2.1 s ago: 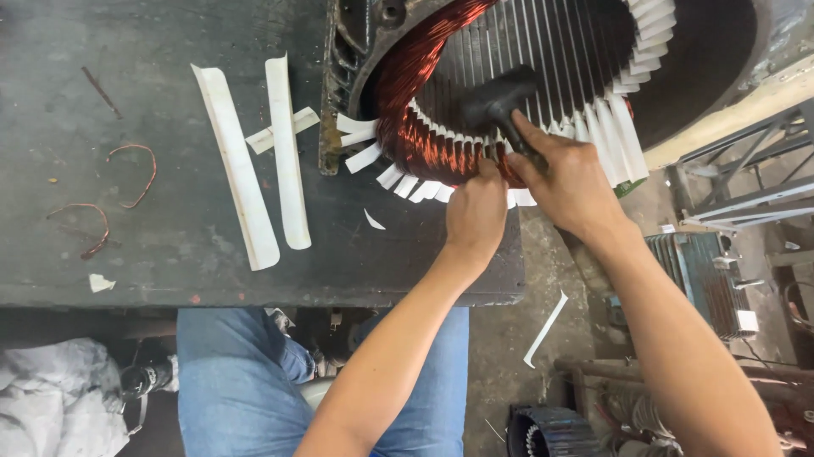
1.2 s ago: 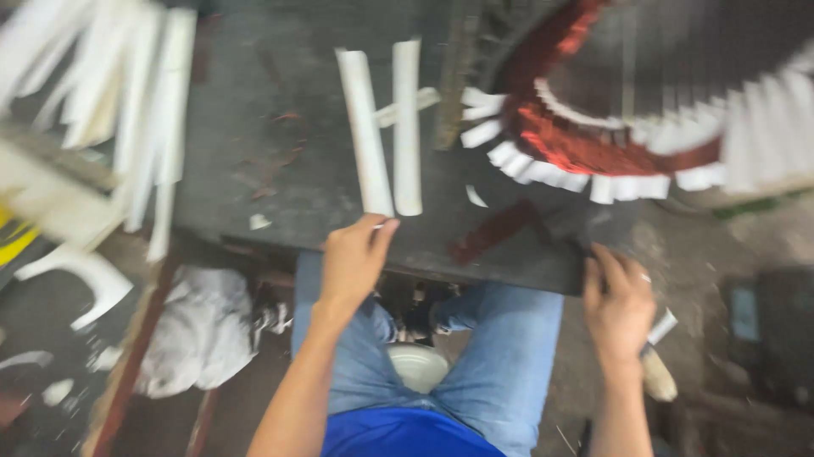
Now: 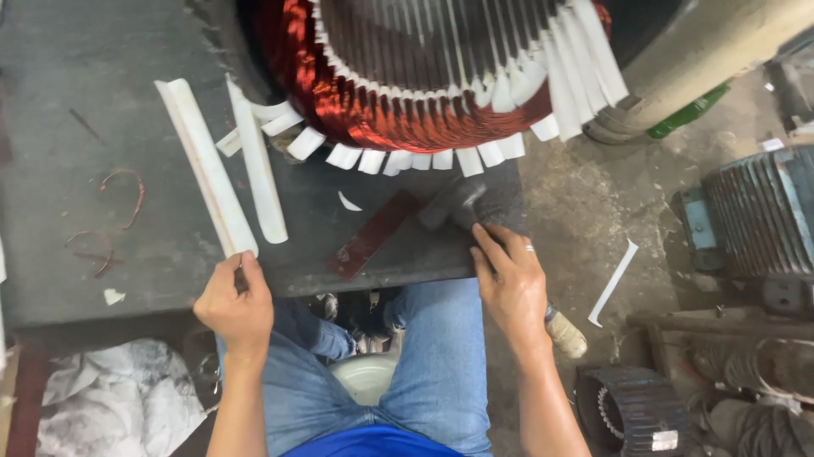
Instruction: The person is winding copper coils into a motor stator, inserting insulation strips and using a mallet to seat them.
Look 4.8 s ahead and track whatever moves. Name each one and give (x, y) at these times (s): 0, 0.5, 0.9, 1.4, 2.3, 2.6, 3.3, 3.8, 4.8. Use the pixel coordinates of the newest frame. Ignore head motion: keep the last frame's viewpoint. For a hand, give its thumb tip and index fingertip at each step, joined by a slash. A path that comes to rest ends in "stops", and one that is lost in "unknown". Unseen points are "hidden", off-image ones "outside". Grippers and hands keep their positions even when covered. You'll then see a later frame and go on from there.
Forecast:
black rubber mallet with taped handle: (505, 263) (516, 247) (520, 260) (508, 265) stops
thin dark slot wedge: (85, 124) (85, 124) (92, 116) (367, 246) (449, 108) (448, 110) (443, 108) (443, 108) (502, 202)
left hand: (240, 251)/(242, 260) (80, 213)/(88, 213) (93, 138)/(78, 139) (372, 253)/(377, 251) (371, 213)/(372, 218) (368, 211)/(371, 217) (370, 211)/(372, 217) (372, 211)/(373, 218) (419, 178)/(424, 169)
right hand: (477, 247)/(475, 228) (481, 236)/(482, 222) (469, 243)/(472, 227) (388, 252)/(385, 239) (455, 120)/(455, 113) (448, 141)/(452, 121) (457, 138)/(457, 118) (455, 131)/(454, 114) (509, 217)/(507, 221)

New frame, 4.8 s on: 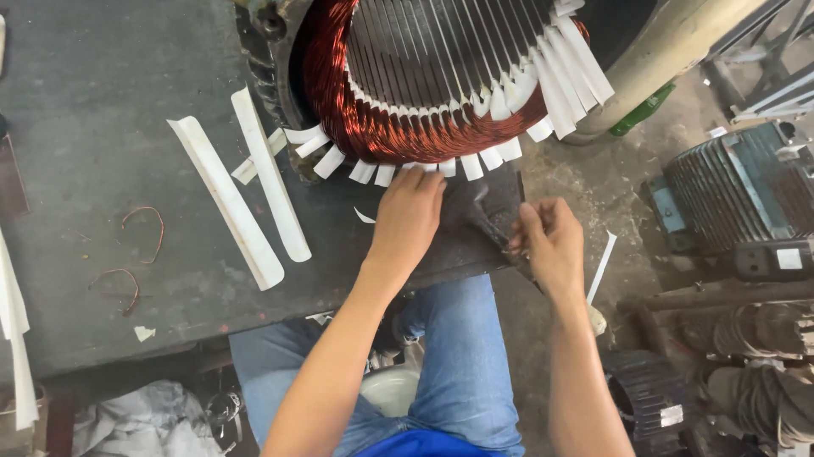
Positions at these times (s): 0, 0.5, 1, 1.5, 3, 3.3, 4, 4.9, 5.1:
black rubber mallet with taped handle: (521, 256) (521, 256) (530, 269) (526, 195) (458, 248) (458, 248) (458, 248) (505, 270) (586, 293)
flat dark red tamping strip: (403, 220) (403, 220) (403, 220) (403, 220) (403, 220) (403, 220) (403, 220) (390, 248) (407, 229)
thin dark slot wedge: (521, 194) (520, 160) (462, 114) (462, 114) (457, 110) hidden hidden hidden hidden
left hand: (441, 181)/(444, 173) (461, 157)/(471, 148) (411, 220)/(415, 212) (406, 219)/(408, 219) (400, 220)/(400, 218) (400, 219)/(399, 219) (402, 217)/(402, 217) (380, 275)/(360, 256) (415, 250)/(389, 234)
right hand: (525, 208)/(522, 212) (514, 188)/(503, 179) (512, 270)/(526, 249) (509, 210)/(527, 214) (453, 127)/(464, 120) (454, 111)/(463, 118) (459, 121)/(472, 109) (465, 259)/(471, 233) (565, 282)/(581, 273)

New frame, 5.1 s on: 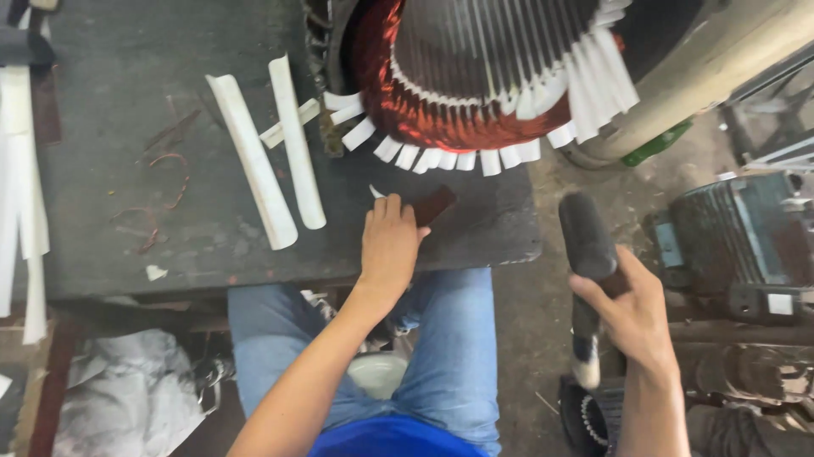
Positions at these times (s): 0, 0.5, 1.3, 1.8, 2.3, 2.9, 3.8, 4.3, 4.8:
black rubber mallet with taped handle: (589, 292) (597, 292) (590, 283) (590, 278) (583, 252) (584, 233) (554, 276) (603, 167) (555, 110)
flat dark red tamping strip: (424, 213) (479, 151) (483, 142) (484, 142) (482, 136) (484, 137) (429, 244) (505, 112) hidden
left hand: (428, 234)/(405, 215) (488, 144)/(471, 125) (500, 146)/(480, 118) (498, 144)/(476, 116) (498, 138)/(483, 109) (495, 128)/(477, 107) (462, 278)/(465, 260) (497, 127)/(505, 145) (514, 103)/(513, 120)
right hand: (571, 278)/(586, 273) (558, 321)/(554, 292) (571, 310)/(569, 299) (568, 303)/(558, 293) (545, 267)/(542, 259) (540, 253)/(541, 238) (545, 241)/(562, 236) (568, 152)/(578, 82) (508, 78)/(508, 29)

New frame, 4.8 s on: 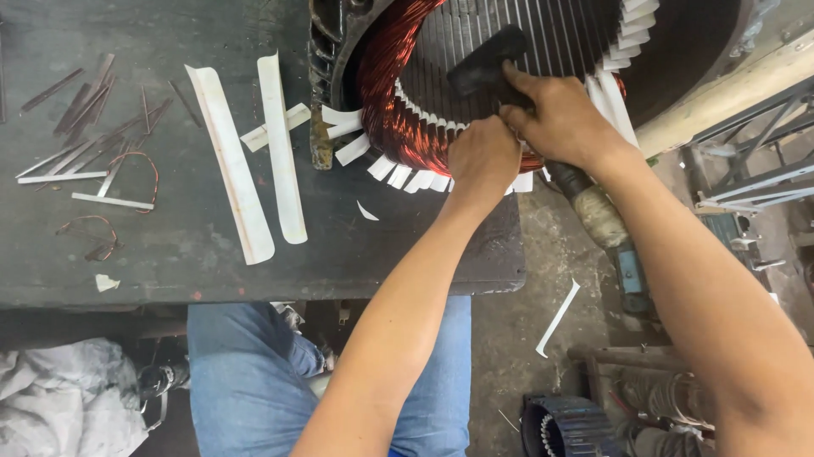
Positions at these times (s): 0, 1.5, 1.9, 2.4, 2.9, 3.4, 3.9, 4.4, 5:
black rubber mallet with taped handle: (547, 146) (567, 189) (504, 279) (509, 257) (498, 256) stops
flat dark red tamping strip: hidden (468, 202) (377, 246) (378, 235) stops
thin dark slot wedge: hidden hidden hidden hidden (37, 143) (229, 211) (424, 281) (504, 142) (491, 136)
left hand: (507, 134)/(504, 151) (464, 241)/(451, 254) (368, 275)/(341, 273) (150, 242)/(155, 231) (47, 142)/(56, 133) (114, 117)/(108, 121) (425, 269)/(431, 274) (409, 201)/(408, 197) (406, 205)/(408, 209)
right hand: (506, 110)/(509, 61) (540, 175)/(556, 118) (478, 278)/(474, 241) (488, 244)/(489, 238) (484, 311)/(483, 294) (385, 379)/(372, 359) (436, 305)/(431, 290) (501, 157)/(501, 157) (491, 152)/(495, 145)

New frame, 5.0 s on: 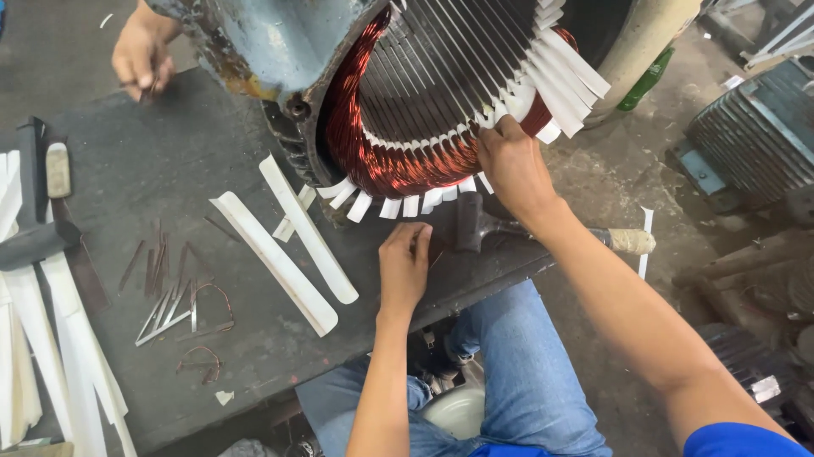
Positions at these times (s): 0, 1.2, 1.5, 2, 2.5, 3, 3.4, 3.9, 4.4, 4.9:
black rubber mallet with taped handle: (544, 232) (544, 232) (544, 232) (544, 232) (544, 232) (544, 232) (554, 240) (594, 232) (600, 233) (612, 243)
flat dark red tamping strip: (430, 251) hidden hidden hidden hidden hidden (400, 282) (467, 152) (478, 146) (477, 143)
left hand: (426, 226)/(430, 228) (424, 230)/(428, 230) (420, 229)/(425, 232) (422, 238)/(421, 249) (423, 230)/(428, 229) (433, 234)/(431, 233) (407, 291)/(393, 274) (468, 152)/(470, 150) (476, 140)/(475, 136) (475, 141)/(469, 131)
right hand: (481, 142)/(482, 134) (477, 136)/(492, 131) (465, 122)/(483, 120) (481, 124)/(498, 120) (489, 109)/(496, 112) (491, 161)/(499, 163) (507, 246)/(513, 225) (563, 265)/(553, 237) (569, 274)/(553, 246) (581, 283)/(561, 256)

